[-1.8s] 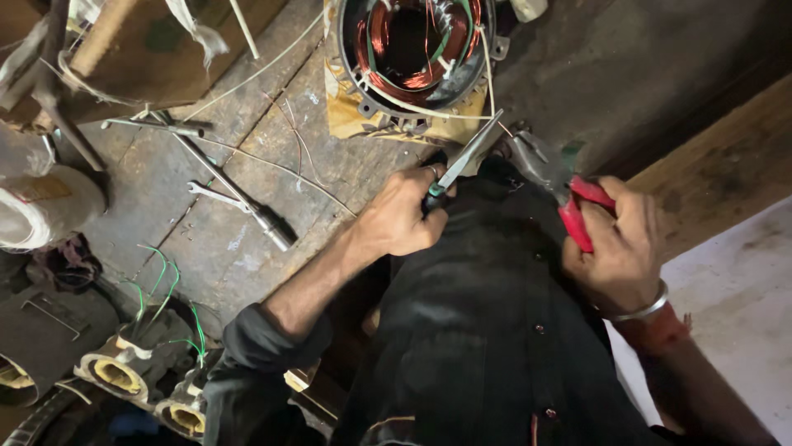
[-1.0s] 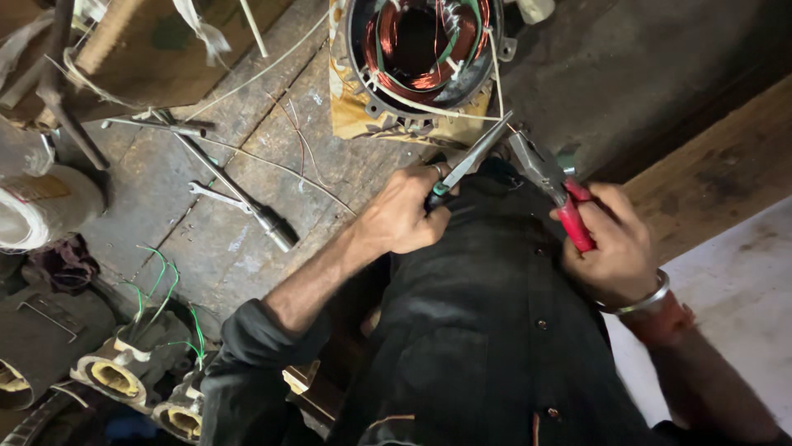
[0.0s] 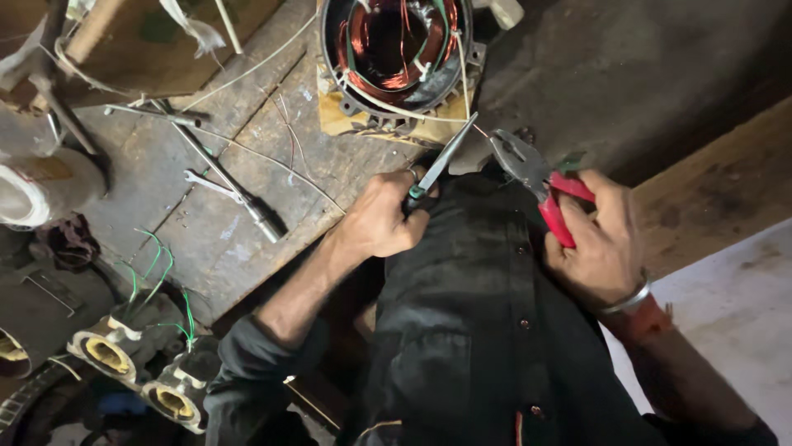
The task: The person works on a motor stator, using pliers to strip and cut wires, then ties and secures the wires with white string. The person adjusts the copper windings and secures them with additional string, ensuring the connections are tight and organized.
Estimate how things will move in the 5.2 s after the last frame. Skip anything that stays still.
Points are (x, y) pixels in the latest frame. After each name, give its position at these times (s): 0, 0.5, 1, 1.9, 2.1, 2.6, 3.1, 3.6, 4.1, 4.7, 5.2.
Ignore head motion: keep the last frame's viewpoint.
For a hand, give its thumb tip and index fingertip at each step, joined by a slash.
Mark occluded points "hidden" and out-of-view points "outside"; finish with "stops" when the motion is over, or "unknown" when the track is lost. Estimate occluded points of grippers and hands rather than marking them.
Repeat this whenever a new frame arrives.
red-handled combination pliers: (542, 186) (540, 184) (539, 187) (528, 210) (538, 209) (608, 36) (552, 7) (562, 0) stops
teal-handled needle-nose pliers: (428, 181) (428, 179) (431, 187) (429, 193) (419, 200) (337, 210) (308, 203) (308, 192) stops
white-sleeved lead wire: (460, 120) (464, 112) (460, 113) (450, 128) (444, 130) (445, 140) (445, 140) (434, 121) (416, 104) (412, 98) (411, 96)
left hand: (412, 212)/(425, 193) (413, 209)/(429, 187) (410, 211)/(429, 190) (407, 218)/(422, 196) (400, 226)/(420, 184) (352, 222)/(335, 199) (319, 196)/(301, 172) (471, 180)/(461, 151) (456, 154)/(443, 136) (453, 154)/(441, 130) (453, 152)/(436, 131)
right hand: (554, 225)/(553, 185) (552, 223)/(558, 187) (557, 225)/(559, 197) (576, 282)/(536, 261) (575, 278)/(537, 242) (568, 90)/(587, 68) (528, 93)/(541, 64) (489, 143)/(500, 157) (495, 94)/(491, 118) (487, 122)/(479, 137) (505, 101)/(495, 118)

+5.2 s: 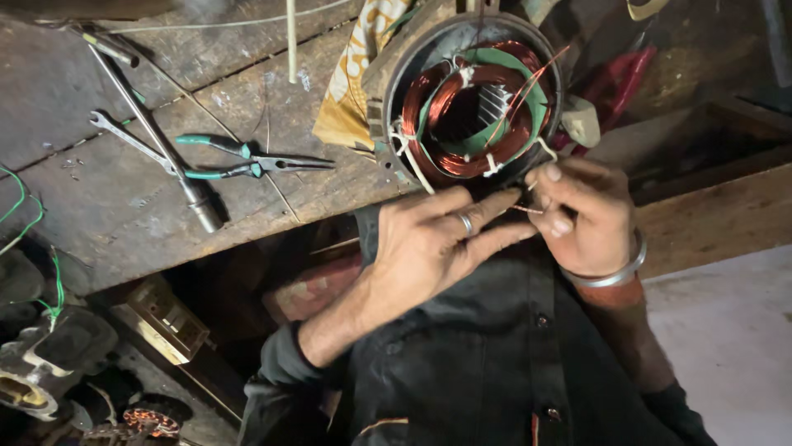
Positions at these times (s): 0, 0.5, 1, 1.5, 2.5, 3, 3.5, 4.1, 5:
white-sleeved lead wire: (540, 178) (531, 168) (524, 166) (521, 167) (517, 166) (520, 167) (518, 171) (521, 171) (517, 176)
left hand: (519, 226)/(511, 198) (499, 213)/(502, 195) (498, 213)/(499, 192) (495, 212)/(497, 190) (494, 210)/(496, 199) (490, 215)/(486, 195) (493, 213)/(491, 196) (490, 216)/(486, 199) (492, 207)/(491, 198)
right hand: (559, 168)/(540, 179) (557, 181)/(545, 179) (559, 179)/(550, 187) (559, 178)/(564, 201) (532, 190)/(556, 217) (546, 191)/(539, 196) (535, 198)/(527, 206) (541, 196)/(528, 194) (532, 206)/(522, 201)

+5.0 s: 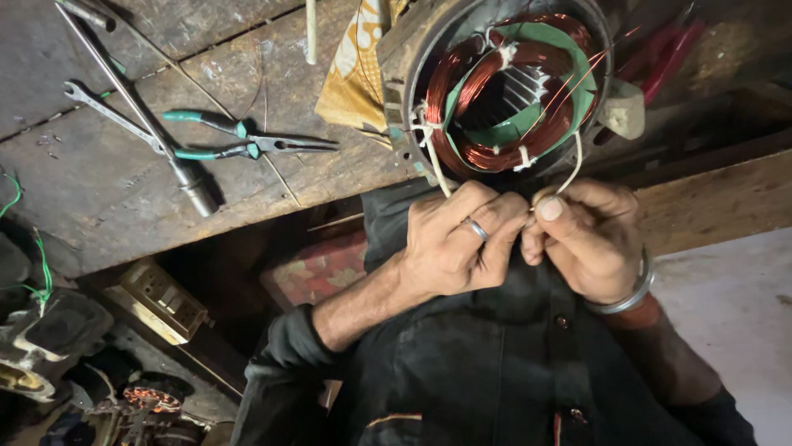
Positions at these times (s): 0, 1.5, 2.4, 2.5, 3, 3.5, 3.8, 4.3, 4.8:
left hand: (517, 212)/(518, 204) (537, 236)/(531, 207) (500, 227)/(535, 219) (498, 227)/(533, 217) (507, 216)/(534, 208) (514, 220)/(525, 209) (526, 216)/(526, 209) (534, 221)/(527, 217) (528, 237)/(533, 219)
right hand: (554, 207)/(543, 201) (556, 207)/(547, 200) (569, 190)/(550, 205) (562, 194)/(543, 205) (566, 196)/(546, 202) (573, 200)/(555, 209) (564, 203)/(542, 201) (557, 206)/(545, 206) (564, 206)/(550, 203)

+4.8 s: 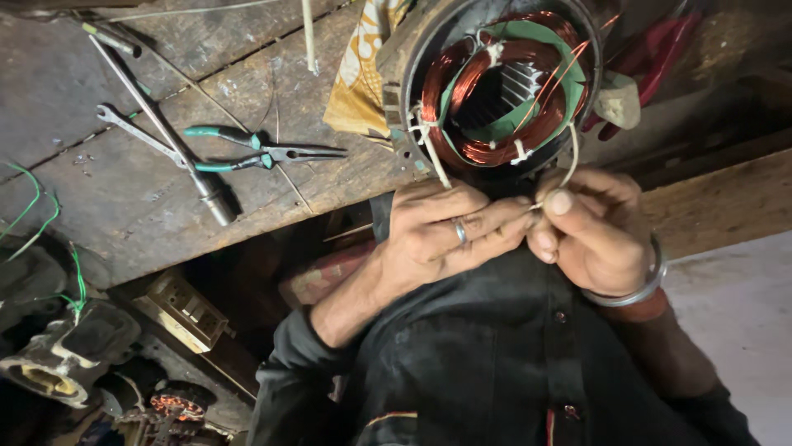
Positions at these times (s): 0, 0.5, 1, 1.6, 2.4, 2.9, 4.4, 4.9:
white-sleeved lead wire: (559, 188) (556, 207) (558, 205) (561, 205) (549, 204) (539, 207) (547, 201) (543, 196)
left hand: (518, 232)/(521, 212) (482, 224)/(489, 195) (512, 244)/(533, 206) (508, 250)/(549, 210) (502, 233)/(498, 212) (475, 236)/(476, 220) (494, 227)/(503, 207) (518, 220)/(503, 208)
right hand: (559, 203)/(544, 199) (588, 201)/(567, 204) (575, 203)/(558, 202) (584, 191)/(568, 193) (602, 182)/(584, 174) (601, 169)/(570, 191) (609, 165)/(580, 181) (600, 169)/(573, 184)

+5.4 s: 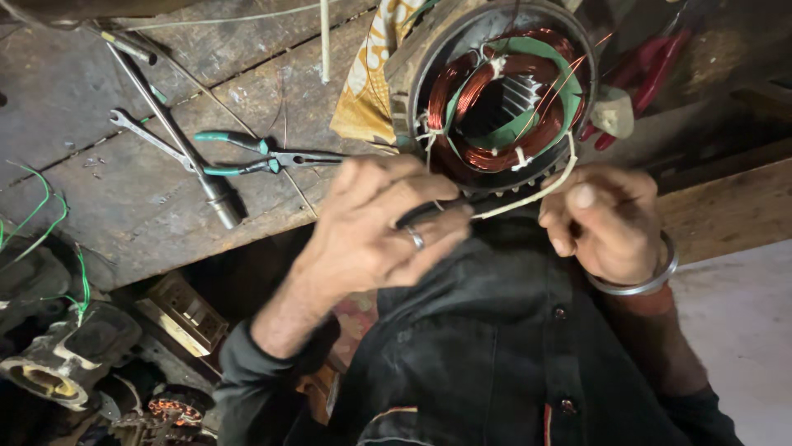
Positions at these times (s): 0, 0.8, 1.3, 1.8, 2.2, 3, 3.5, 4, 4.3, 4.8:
white-sleeved lead wire: (526, 201) (524, 200) (505, 189) (495, 181) (494, 180) (506, 197) (522, 186) (523, 173) (525, 174) (534, 169)
left hand: (460, 238)/(461, 212) (455, 222)/(461, 193) (425, 198)/(392, 148) (415, 176)/(397, 140) (411, 169)/(399, 133) (430, 201)/(415, 172) (450, 201)/(443, 176) (464, 193)/(433, 161) (459, 199)/(455, 176) (466, 194)/(469, 181)
right hand: (582, 184)/(556, 189) (587, 170)/(571, 162) (553, 180)/(560, 164) (540, 171)/(557, 160) (535, 173)/(550, 156) (546, 186)/(556, 165) (590, 151)/(592, 145) (584, 126)/(596, 106) (585, 132)/(604, 106) (587, 142)/(590, 126)

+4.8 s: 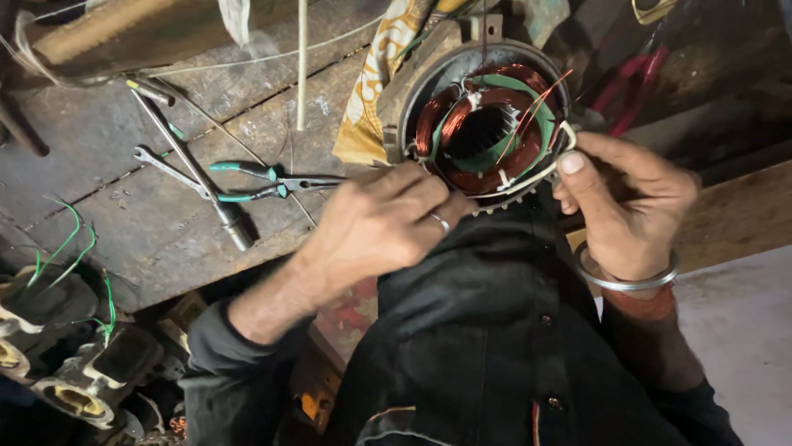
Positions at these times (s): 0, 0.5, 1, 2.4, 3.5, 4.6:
white-sleeved lead wire: (520, 187) (525, 175) (521, 171) (529, 169) (542, 141) (493, 185)
left hand: (455, 212)/(457, 200) (487, 203)/(469, 200) (494, 194)/(470, 204) (482, 205)/(493, 190) (490, 205)/(486, 197) (432, 212)/(419, 173)
right hand: (571, 160)/(574, 144) (566, 146)/(576, 127) (551, 157)/(570, 135) (568, 127)/(574, 139) (543, 156)/(552, 128) (526, 173)/(546, 128)

